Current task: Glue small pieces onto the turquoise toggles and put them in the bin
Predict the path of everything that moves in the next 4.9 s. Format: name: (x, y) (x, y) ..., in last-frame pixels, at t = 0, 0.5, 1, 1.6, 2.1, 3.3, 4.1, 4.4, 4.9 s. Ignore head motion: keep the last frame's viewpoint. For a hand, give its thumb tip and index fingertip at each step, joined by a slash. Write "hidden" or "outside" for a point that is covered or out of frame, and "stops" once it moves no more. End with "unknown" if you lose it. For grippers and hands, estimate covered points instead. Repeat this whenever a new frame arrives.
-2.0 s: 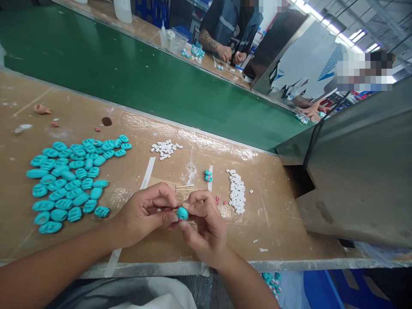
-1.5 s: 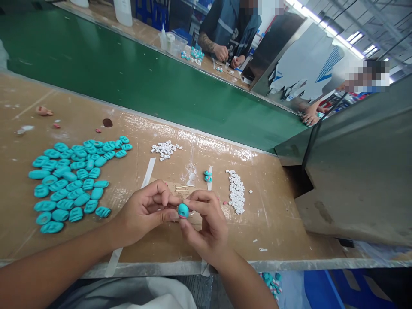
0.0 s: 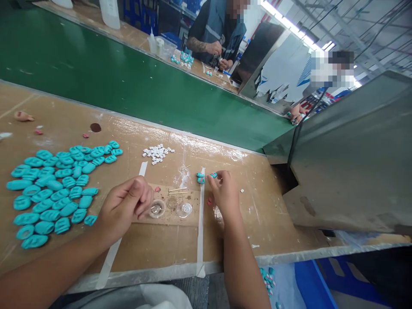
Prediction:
turquoise toggle with pink piece: (213, 176) (203, 180) stops
turquoise toggle: (110, 159) (116, 161) (120, 163) (140, 173) (148, 177) (168, 206) (150, 175) (153, 176) (170, 207)
wooden glue toothpick: hidden (160, 212) (165, 211) (161, 211) (165, 209) (184, 203) (172, 202) (180, 199) (188, 206)
left hand: (144, 178)/(143, 201) (103, 160)/(112, 154) (129, 165)/(135, 167) (148, 175)/(144, 171) (154, 183)/(150, 172) (170, 209)/(176, 191) (152, 174)/(153, 169) (157, 180)/(157, 171) (175, 208)/(178, 200)
right hand: (207, 177)/(211, 179) (210, 175)/(211, 190) (168, 210)/(164, 204) (163, 214)/(159, 213) (171, 210)/(163, 213) (195, 196)/(192, 200) (180, 198)/(178, 204) (192, 196)/(189, 199) (201, 201)/(196, 204)

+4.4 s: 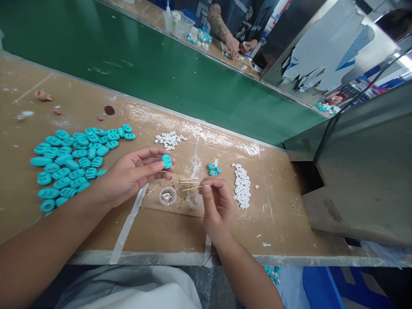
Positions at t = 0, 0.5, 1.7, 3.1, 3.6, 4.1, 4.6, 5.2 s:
turquoise toggle: (167, 161) (185, 196) (186, 197) (180, 179) (185, 189) stops
wooden glue toothpick: (192, 188) (202, 196) (200, 197) (210, 185) (201, 197) stops
left hand: (170, 166)/(170, 157) (188, 198)/(192, 189) (188, 200)/(192, 190) (180, 182)/(179, 174) (187, 194)/(186, 184) stops
right hand: (207, 186)/(203, 190) (218, 192)/(213, 196) (214, 194)/(210, 197) (225, 189)/(222, 189) (213, 207)/(210, 203) (211, 207)/(205, 202) stops

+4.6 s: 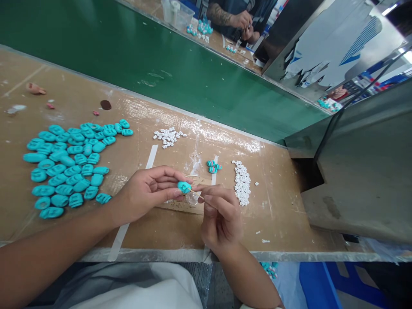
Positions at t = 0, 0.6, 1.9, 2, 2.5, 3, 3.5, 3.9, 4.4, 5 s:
turquoise toggle: (184, 187) (184, 187) (163, 155) (164, 156) (167, 161) (185, 195) (183, 192) (184, 197) (184, 209) (186, 212)
small pink piece: hidden hidden (221, 192) (221, 192) (210, 195) (190, 202) (186, 199) hidden hidden hidden
left hand: (186, 193)/(185, 181) (185, 192)/(186, 181) (168, 158)/(165, 149) (168, 159)/(165, 149) (169, 163)/(171, 155) (186, 196)/(191, 188) (186, 197)/(191, 188) (186, 202)/(194, 192) (186, 210)/(191, 203) (187, 217)/(193, 207)
right hand: (211, 206)/(205, 202) (212, 204)/(206, 201) (230, 192)/(228, 196) (229, 193)/(228, 198) (228, 189)/(224, 193) (190, 203)/(188, 205) (192, 203)/(184, 202) (186, 205)/(190, 198) (180, 220)/(179, 189) (179, 225)/(184, 193)

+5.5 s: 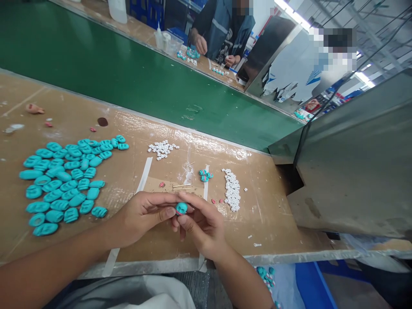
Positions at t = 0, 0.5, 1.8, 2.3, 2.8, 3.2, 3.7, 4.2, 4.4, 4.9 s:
turquoise toggle: (182, 209) (181, 212) (201, 178) hidden hidden hidden hidden hidden hidden hidden
turquoise toggle: (123, 147) (123, 147) (123, 147) (128, 151) (135, 155) (140, 158) (161, 186) (169, 197) stops
wooden glue toothpick: hidden hidden (166, 206) (170, 204) (168, 204) (168, 204) (193, 188) (186, 202) stops
left hand: (181, 212)/(192, 200) (179, 217)/(188, 210) (122, 155)/(129, 147) unknown
right hand: (180, 222)/(178, 196) (180, 223)/(178, 203) (199, 181)/(196, 176) (170, 208)/(166, 200) (170, 203)/(164, 203) (178, 201)/(172, 205) (212, 192)/(206, 194) (203, 203)/(196, 207) (200, 202)/(193, 206) (197, 202)/(189, 206)

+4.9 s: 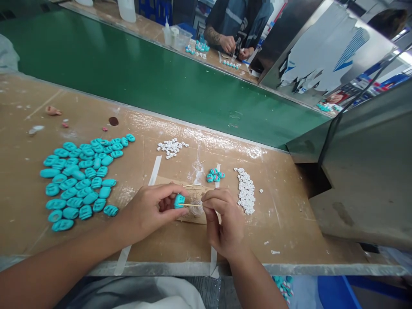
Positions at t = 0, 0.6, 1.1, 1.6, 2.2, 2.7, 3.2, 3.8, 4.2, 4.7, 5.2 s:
turquoise toggle: (180, 202) (179, 200) (180, 201) (179, 201) (164, 174) (169, 180) (176, 191) (178, 196) stops
wooden glue toothpick: (193, 205) (194, 204) (193, 204) (193, 204) (181, 204) (182, 204) (200, 193) (196, 196) stops
left hand: (185, 208)/(187, 201) (185, 208)/(187, 201) (185, 207)/(187, 200) (186, 208)/(187, 200) (171, 180)/(167, 170) (174, 184)/(173, 177) (185, 201)/(180, 189) (188, 204)/(182, 193) stops
right hand: (209, 206)/(200, 210) (211, 205)/(203, 209) (209, 206)/(201, 210) (212, 205)/(203, 208) (189, 205)/(181, 207) (194, 205)/(183, 206) (217, 195)/(212, 200) (209, 198)/(204, 201) (209, 197)/(204, 201) (209, 197)/(203, 202) (211, 200)/(205, 203)

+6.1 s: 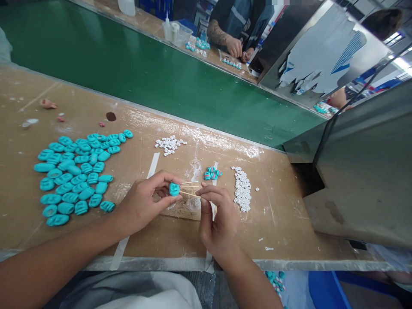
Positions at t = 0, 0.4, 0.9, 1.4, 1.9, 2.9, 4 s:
turquoise toggle: (174, 189) (174, 189) (159, 169) (160, 170) (162, 174) (177, 195) (179, 202)
small pink piece: hidden hidden hidden hidden (221, 203) (200, 208) (184, 206)
left hand: (181, 196)/(179, 187) (178, 196)/(178, 189) (169, 175)/(164, 164) (169, 177)/(165, 164) (171, 179)/(165, 167) (181, 202)/(187, 187) (176, 202)/(191, 197)
right hand: (205, 202)/(198, 202) (206, 202)/(198, 201) (198, 198)/(187, 201) (206, 193)/(203, 194) (226, 203)/(227, 207) (198, 211)/(200, 210) (187, 208)/(181, 207)

